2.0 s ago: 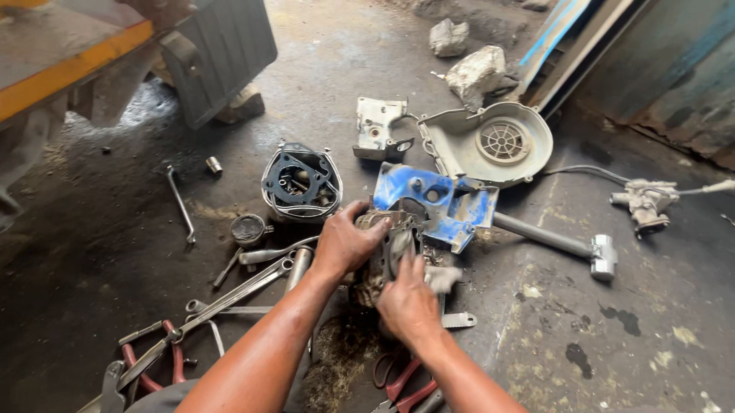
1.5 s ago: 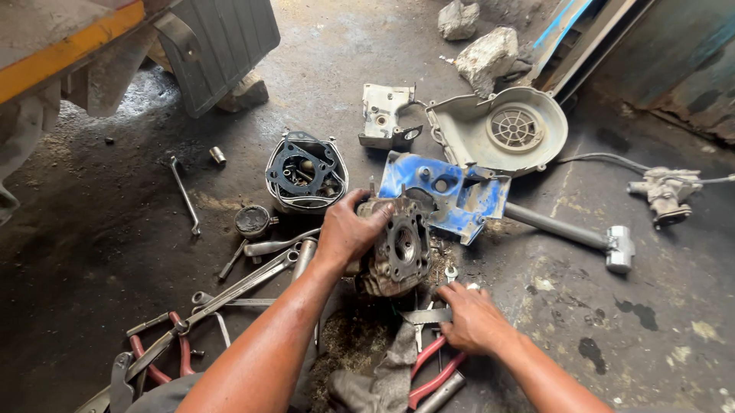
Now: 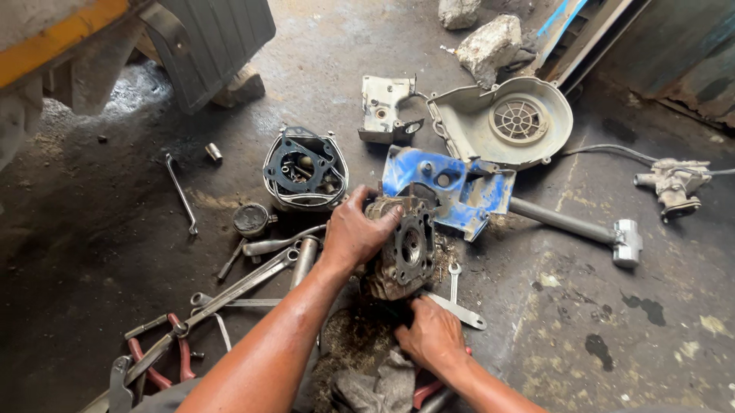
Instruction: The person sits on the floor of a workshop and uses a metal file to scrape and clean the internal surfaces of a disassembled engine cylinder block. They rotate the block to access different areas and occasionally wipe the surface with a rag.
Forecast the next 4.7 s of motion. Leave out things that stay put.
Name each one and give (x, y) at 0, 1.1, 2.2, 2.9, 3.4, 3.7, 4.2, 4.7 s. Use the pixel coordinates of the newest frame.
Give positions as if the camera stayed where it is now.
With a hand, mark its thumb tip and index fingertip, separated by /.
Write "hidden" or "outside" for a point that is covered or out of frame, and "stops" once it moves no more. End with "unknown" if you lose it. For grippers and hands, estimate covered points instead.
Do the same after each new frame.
flat metal file blade: (455, 311) (455, 311) (455, 311) (455, 311) (455, 311) (455, 311) (429, 312) (438, 283)
small green-handled screwdriver: (394, 313) (428, 257) (425, 264) (425, 258) (423, 264) (421, 263) (431, 329) (443, 398)
right hand: (401, 324)/(413, 312) (434, 267)/(430, 258) (424, 265)/(424, 258) (425, 262)/(424, 251) (423, 269)/(422, 257) (421, 270)/(422, 255) (432, 345)/(431, 326) (443, 287)/(443, 279)

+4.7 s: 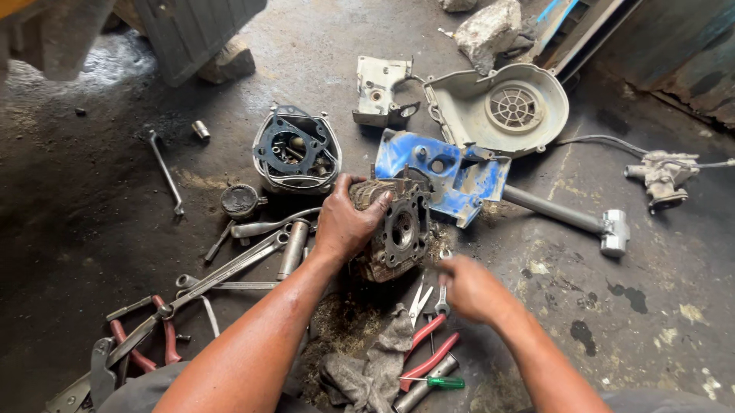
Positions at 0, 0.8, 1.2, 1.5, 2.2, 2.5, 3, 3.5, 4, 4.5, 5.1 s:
flat metal file blade: (436, 266) (491, 269) (489, 279) (488, 273) (489, 271) (487, 282) (494, 281) (486, 278) (485, 286) (480, 288) (479, 291)
right hand: (438, 273)/(439, 266) (429, 237)/(424, 228) (422, 243)/(420, 234) (425, 243)/(420, 234) (429, 247)/(420, 242) (422, 254)/(414, 250) (431, 243)/(428, 246) (418, 244)/(420, 245) (410, 251)/(413, 250) stops

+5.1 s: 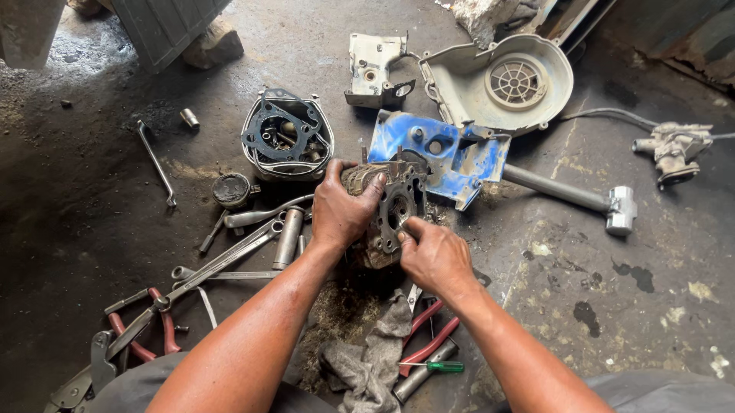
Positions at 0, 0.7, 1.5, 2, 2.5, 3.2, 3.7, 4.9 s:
flat metal file blade: (479, 276) (404, 229) (413, 216) (411, 216) (489, 230) (491, 251) (482, 262) (410, 220)
right hand: (405, 234)/(406, 236) (413, 235)/(412, 232) (418, 219)/(419, 218) (414, 221)/(417, 219) (408, 220)/(414, 219) (415, 225)/(416, 225) (409, 220)/(413, 219) (460, 216)/(445, 189)

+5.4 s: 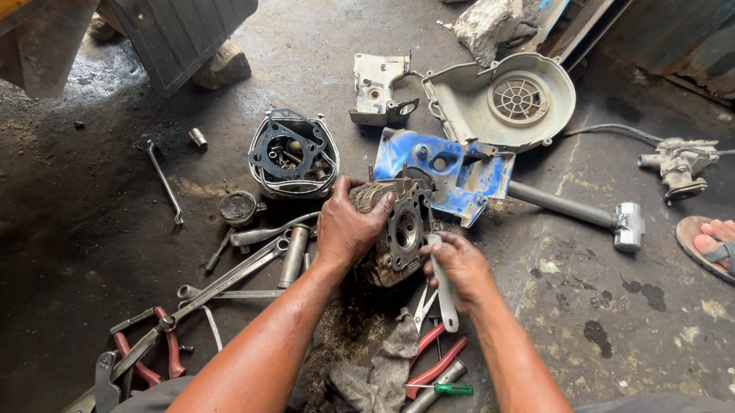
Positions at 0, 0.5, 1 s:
flat metal file blade: (442, 283) (435, 264) (442, 264)
left hand: (391, 197)/(360, 185) (399, 208)/(358, 195) (403, 216)/(364, 195)
right hand: (434, 245)/(437, 234) (420, 264)/(431, 240) (434, 265)/(437, 260)

